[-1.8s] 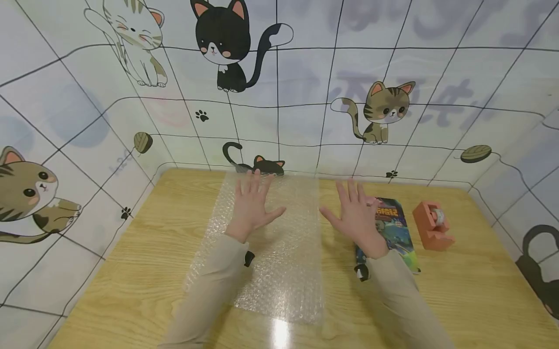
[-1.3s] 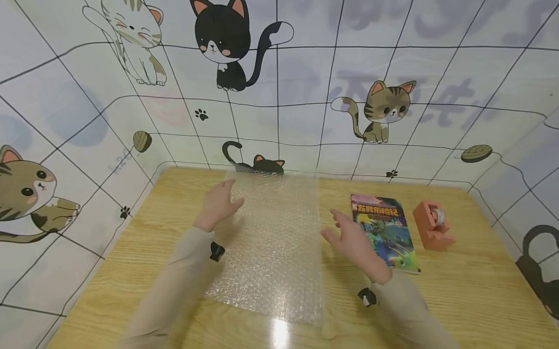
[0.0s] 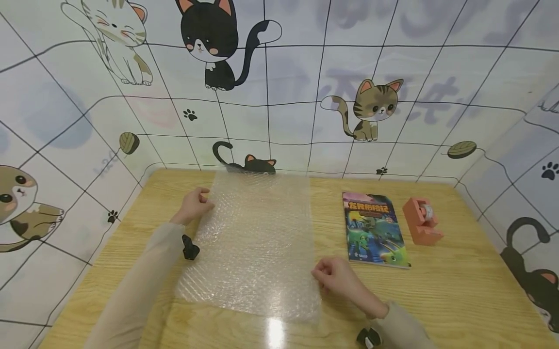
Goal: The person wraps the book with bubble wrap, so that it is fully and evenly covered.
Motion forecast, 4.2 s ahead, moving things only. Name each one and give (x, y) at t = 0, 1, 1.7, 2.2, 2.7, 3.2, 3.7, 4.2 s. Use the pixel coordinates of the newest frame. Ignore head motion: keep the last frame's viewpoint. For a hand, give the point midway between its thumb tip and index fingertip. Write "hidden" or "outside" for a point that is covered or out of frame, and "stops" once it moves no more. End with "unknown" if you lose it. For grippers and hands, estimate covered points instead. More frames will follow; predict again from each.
clear bubble wrap sheet: (257, 242) (265, 243) (271, 244) stops
left hand: (214, 199) (206, 226) (210, 249) (211, 255) (221, 242) (264, 209) (314, 198) (344, 205)
right hand: (317, 275) (338, 241) (341, 221) (345, 216) (373, 223) (396, 233) (402, 240) (399, 243)

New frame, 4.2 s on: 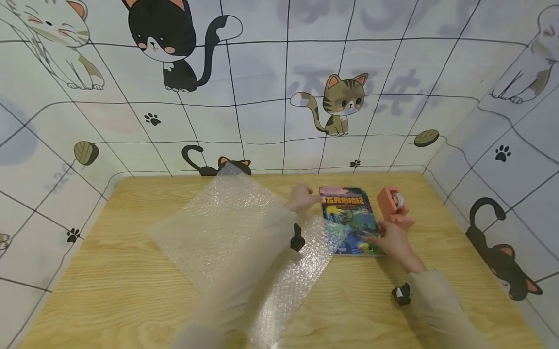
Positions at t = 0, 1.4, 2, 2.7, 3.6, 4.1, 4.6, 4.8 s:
colorful paperback book: (351, 221) (358, 219) (361, 217) (365, 209) (309, 200) (270, 213) (252, 230) (250, 236)
left hand: (321, 200) (335, 197) (340, 191) (339, 183) (283, 175) (245, 190) (226, 210) (224, 216)
right hand: (375, 233) (378, 234) (388, 227) (395, 218) (344, 207) (305, 218) (286, 234) (283, 239)

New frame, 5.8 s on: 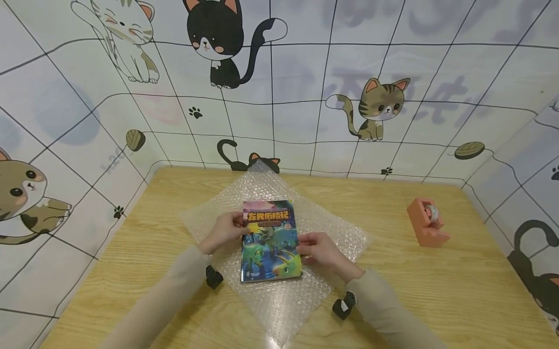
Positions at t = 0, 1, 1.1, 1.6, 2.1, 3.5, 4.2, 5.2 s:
left hand: (252, 225) (253, 241) stops
right hand: (301, 245) (293, 306) (292, 315) (291, 324) (285, 287) (281, 244) (282, 229) (287, 185)

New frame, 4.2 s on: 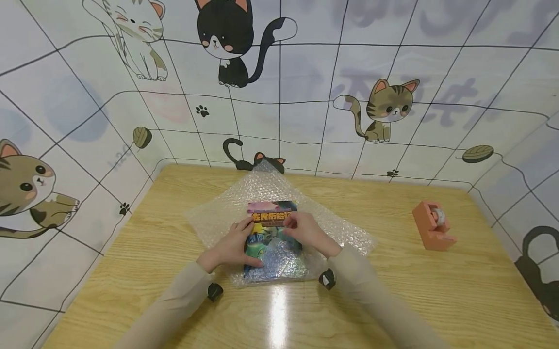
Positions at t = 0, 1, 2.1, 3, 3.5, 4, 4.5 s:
right hand: (287, 229) (292, 185) (287, 200) (288, 216) (288, 217) (314, 215) (356, 229)

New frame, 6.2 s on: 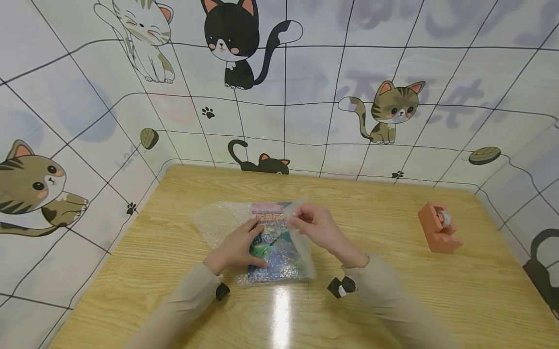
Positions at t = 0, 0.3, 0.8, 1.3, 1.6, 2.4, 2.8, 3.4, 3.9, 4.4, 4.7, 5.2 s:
clear bubble wrap sheet: (269, 241) (267, 241) (265, 242) (266, 243) (266, 242) (267, 241) (266, 241) (266, 241) (269, 240) (278, 241) stops
left hand: (270, 245) (270, 244) (269, 241) (272, 248) (271, 248) (268, 247) (226, 228) (205, 229) (223, 214) (261, 210) (277, 216) (281, 221)
right hand: (295, 223) (273, 230) (266, 240) (265, 248) (278, 243) (287, 244) stops

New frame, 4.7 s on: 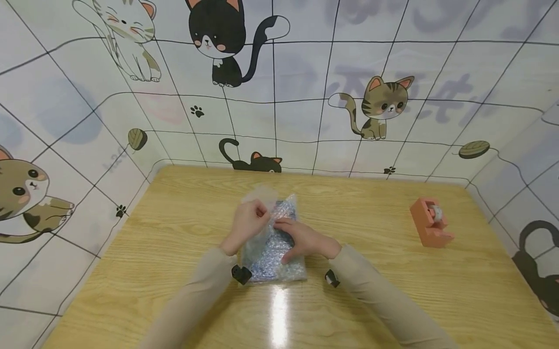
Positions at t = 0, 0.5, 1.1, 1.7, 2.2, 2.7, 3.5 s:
left hand: (269, 214) (274, 219) (272, 221) (276, 225) (275, 240) stops
right hand: (281, 243) (281, 242) (288, 234) (286, 242) (286, 243) (287, 241) (407, 206)

